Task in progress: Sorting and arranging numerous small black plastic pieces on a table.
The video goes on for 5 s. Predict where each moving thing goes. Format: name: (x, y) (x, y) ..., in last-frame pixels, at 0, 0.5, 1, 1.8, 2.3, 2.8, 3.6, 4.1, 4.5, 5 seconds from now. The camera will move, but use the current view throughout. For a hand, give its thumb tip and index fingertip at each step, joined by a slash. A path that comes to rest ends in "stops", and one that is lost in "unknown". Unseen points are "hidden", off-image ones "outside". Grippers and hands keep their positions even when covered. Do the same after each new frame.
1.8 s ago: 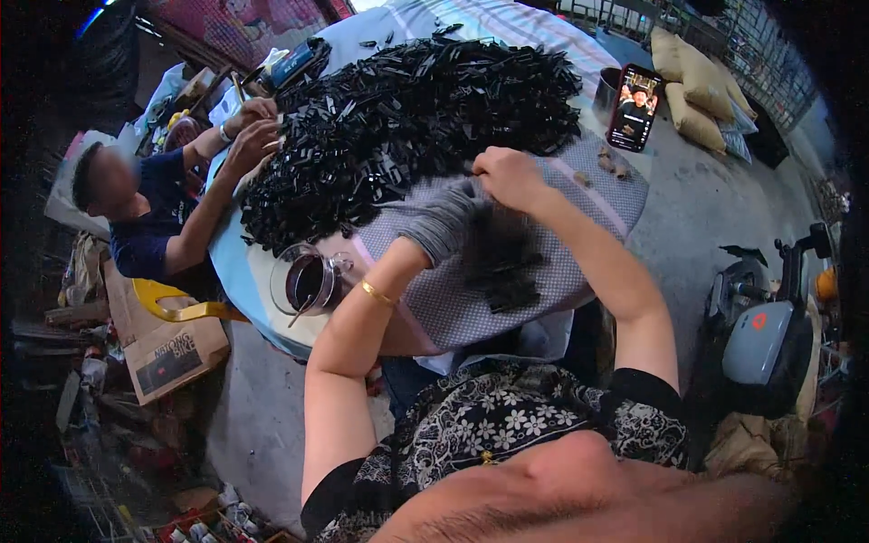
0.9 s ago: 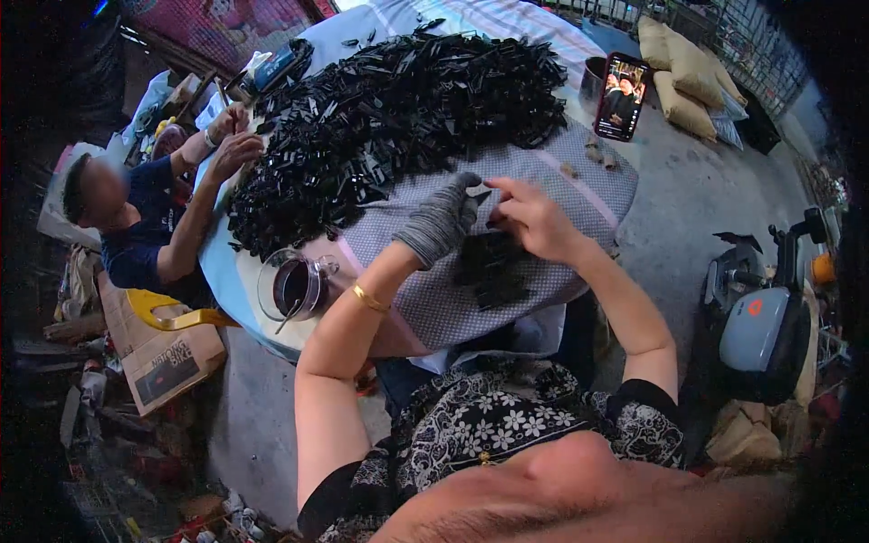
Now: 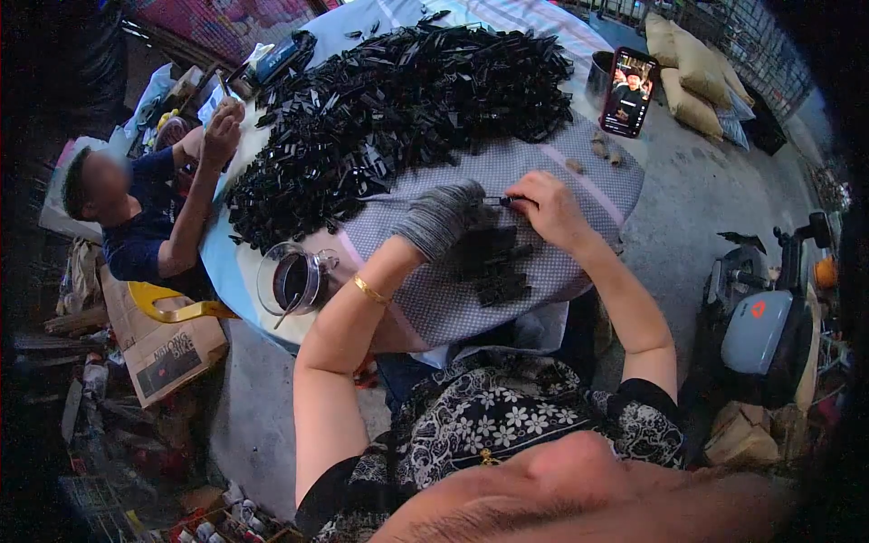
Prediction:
small black plastic piece: (504, 201) (501, 202) (514, 199) (512, 201) (486, 240) (504, 237) stops
left hand: (488, 214)/(471, 204) (484, 209)/(473, 201) (509, 205)/(497, 193) (506, 218)/(511, 179) (430, 150)/(410, 134) (448, 169)/(447, 157) (467, 201)/(466, 185) (484, 209)/(481, 197) (485, 215)/(479, 207) (506, 208)/(497, 200)
right hand: (517, 201)/(512, 194) (517, 200)/(511, 192) (517, 210)/(518, 198) (513, 211)/(508, 201) (502, 234)/(501, 222) (482, 150)/(481, 145) (525, 212)/(523, 204) (528, 210)/(520, 200) (526, 209)/(518, 202) (524, 211)/(517, 193)

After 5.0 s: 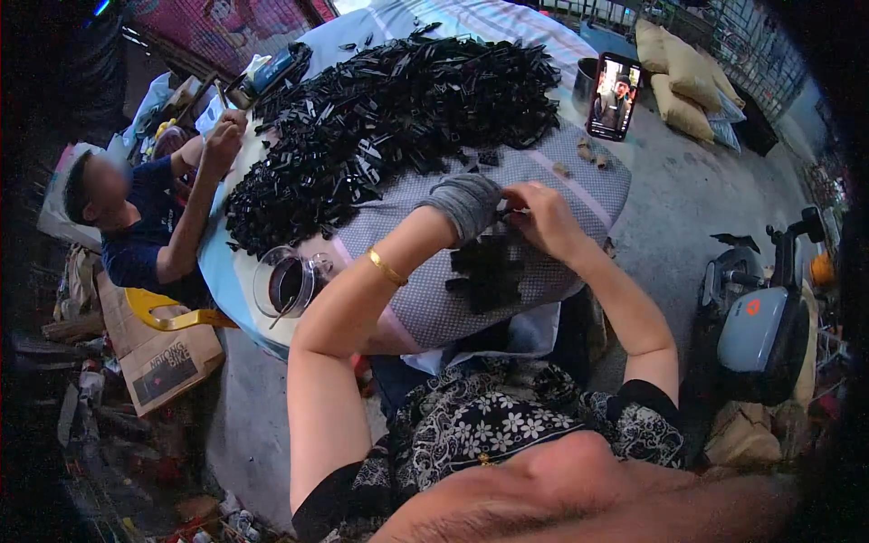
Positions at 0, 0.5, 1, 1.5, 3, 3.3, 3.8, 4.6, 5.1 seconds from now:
small black plastic piece: (504, 205) (507, 206) (509, 207) (486, 234) (496, 227) (496, 227) (496, 227) hidden hidden
small black plastic piece: hidden hidden hidden hidden (503, 196) (485, 199) (509, 184) (496, 202) (493, 203)
left hand: (496, 213)/(487, 205) (500, 213)/(488, 205) (499, 216)/(502, 195) (475, 191)/(482, 161) (464, 196)/(467, 178) (477, 187)/(469, 151) (479, 203)/(481, 184) (481, 212)/(474, 203) (480, 209)/(476, 201)
right hand: (514, 215)/(506, 198) (517, 217)/(516, 208) (510, 218)/(507, 203) (503, 231)/(504, 222) (508, 200)/(505, 190) (494, 211)/(491, 202) (513, 194)/(504, 193) (511, 202)/(505, 200) (511, 203)/(505, 198)

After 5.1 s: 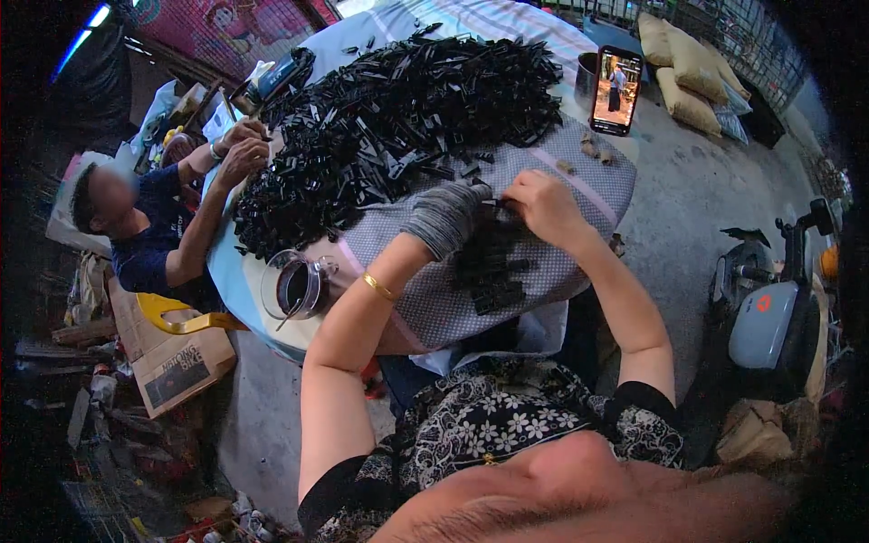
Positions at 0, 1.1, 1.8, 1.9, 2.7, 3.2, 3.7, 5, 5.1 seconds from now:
small black plastic piece: (497, 202) hidden (496, 195) (496, 197) (485, 225) hidden hidden hidden hidden
small black plastic piece: hidden hidden hidden hidden (483, 149) (455, 176) (451, 170) (470, 194) (470, 191)
left hand: (483, 209)/(479, 201) (492, 204)/(489, 198) (501, 217)/(510, 168) (501, 216)/(509, 171) (444, 182)/(445, 162) (442, 174)/(433, 155) (435, 174)/(432, 166) (445, 201)/(464, 187) (448, 202)/(455, 184)
right hand: (515, 202)/(509, 197) (515, 207)/(514, 196) (500, 203)/(498, 193) (500, 205)/(497, 196) (483, 159)/(482, 151) (471, 187)/(464, 175) (464, 181)/(457, 175) (479, 196)/(470, 194) (480, 191)/(472, 188)

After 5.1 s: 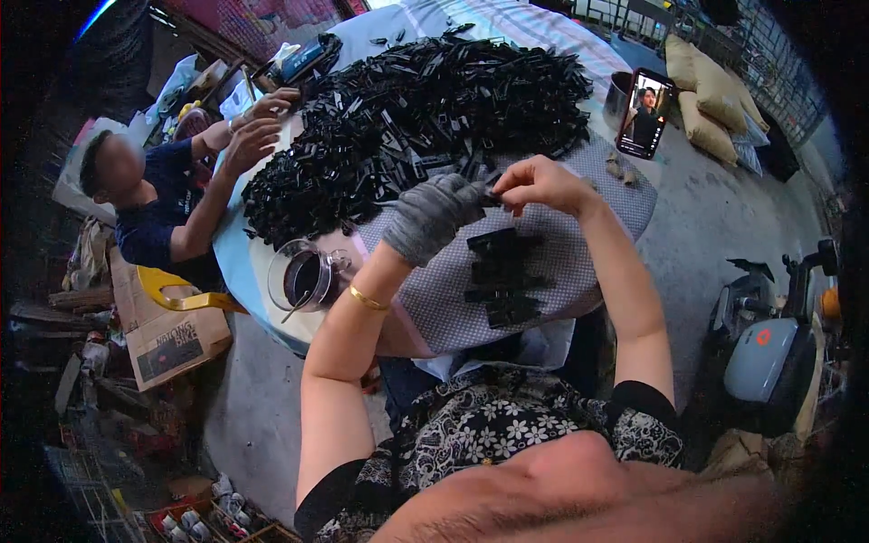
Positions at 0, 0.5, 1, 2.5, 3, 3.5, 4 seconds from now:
small black plastic piece: (494, 198) (487, 203) (493, 200) hidden (486, 188) (497, 221) (500, 231)
left hand: (471, 207)/(480, 190) (471, 215)/(467, 201) (474, 204)/(467, 204) (486, 197)/(483, 197) (490, 207)/(495, 168) (486, 217)/(482, 207) (482, 168)/(470, 149)
right hand: (504, 200)/(496, 196) (505, 204)/(496, 194) (502, 199)/(501, 191) (497, 197)/(500, 184) (492, 194)/(488, 189) (518, 143)/(519, 148) (510, 175)/(500, 162)

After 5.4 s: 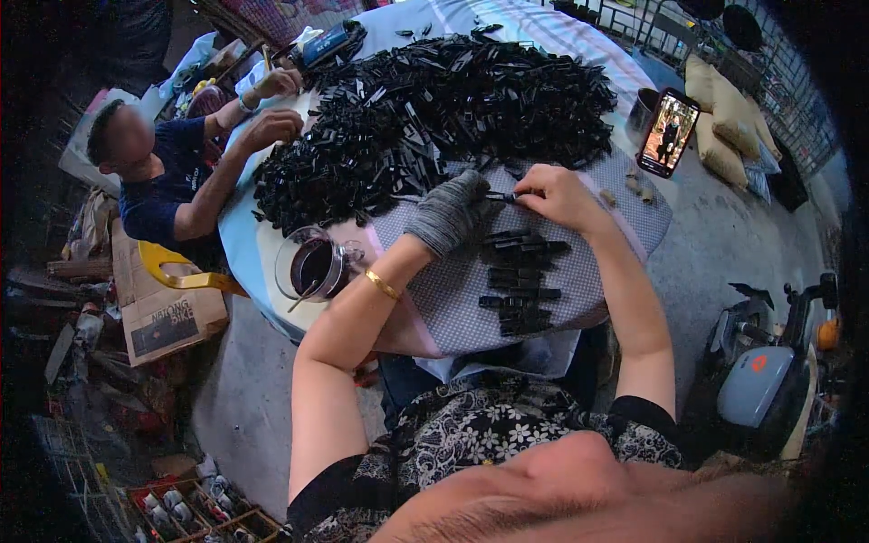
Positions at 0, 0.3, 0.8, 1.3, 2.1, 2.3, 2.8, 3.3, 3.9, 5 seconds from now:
small black plastic piece: (506, 197) (507, 197) (508, 193) (509, 190) (509, 185) (507, 191) (515, 223) (511, 227) hidden hidden
left hand: (489, 205)/(477, 192) (494, 203)/(483, 198) (507, 199)/(499, 193) (514, 192)/(502, 188) (494, 204)/(507, 171) (505, 200)/(509, 169) (501, 223)/(498, 214) (475, 178)/(481, 160) (468, 173)/(470, 155) (472, 197)/(475, 179)
right hand: (522, 201)/(519, 191) (520, 200)/(516, 191) (520, 197)/(515, 191) (519, 198)/(522, 187) (518, 206)/(510, 188) (511, 205)/(507, 200) (519, 195)/(521, 196) (506, 180)/(503, 174) (510, 195)/(505, 189) (506, 203)/(503, 195)

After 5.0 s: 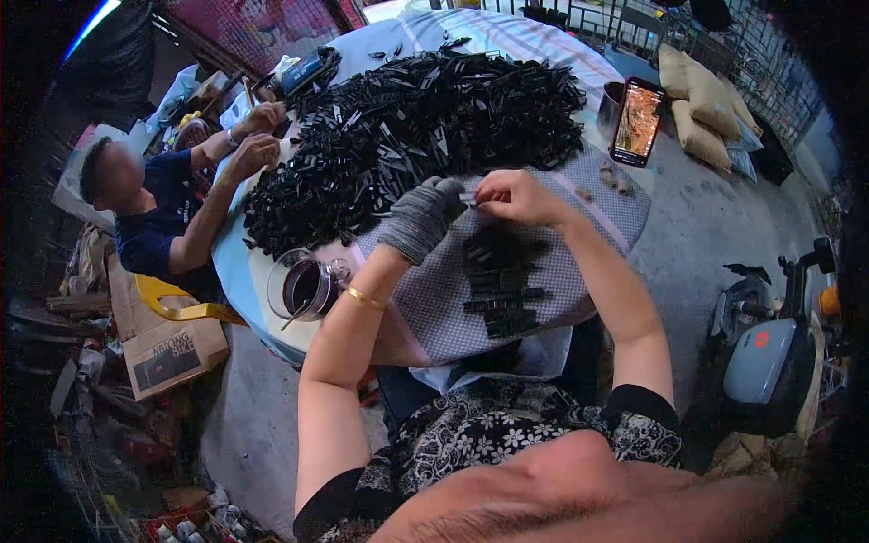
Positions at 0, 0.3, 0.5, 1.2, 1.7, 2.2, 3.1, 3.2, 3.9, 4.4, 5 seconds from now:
small black plastic piece: (470, 200) (481, 201) (479, 204) (479, 204) hidden hidden (479, 229) (475, 228) (483, 230) (483, 230) hidden
small black plastic piece: hidden hidden hidden hidden hidden hidden hidden hidden hidden (494, 207) (477, 211)
left hand: (452, 207)/(452, 190) (454, 211)/(455, 199) (453, 210)/(453, 199) (476, 210)/(465, 200) (474, 203)/(474, 194) (482, 201)/(477, 194) (458, 207)/(456, 189) (443, 196)/(436, 178) (416, 188)/(408, 169) (430, 187)/(425, 173) (454, 220)/(448, 195)
right hand: (484, 210)/(481, 202) (493, 200)/(488, 191) (491, 205)/(487, 196) (489, 201)/(484, 195) (490, 197)/(490, 192) (495, 195)/(498, 191) (490, 219)/(494, 214) (486, 218)/(489, 213) (491, 185)/(489, 179) (492, 212)/(483, 199) (491, 207)/(489, 199)

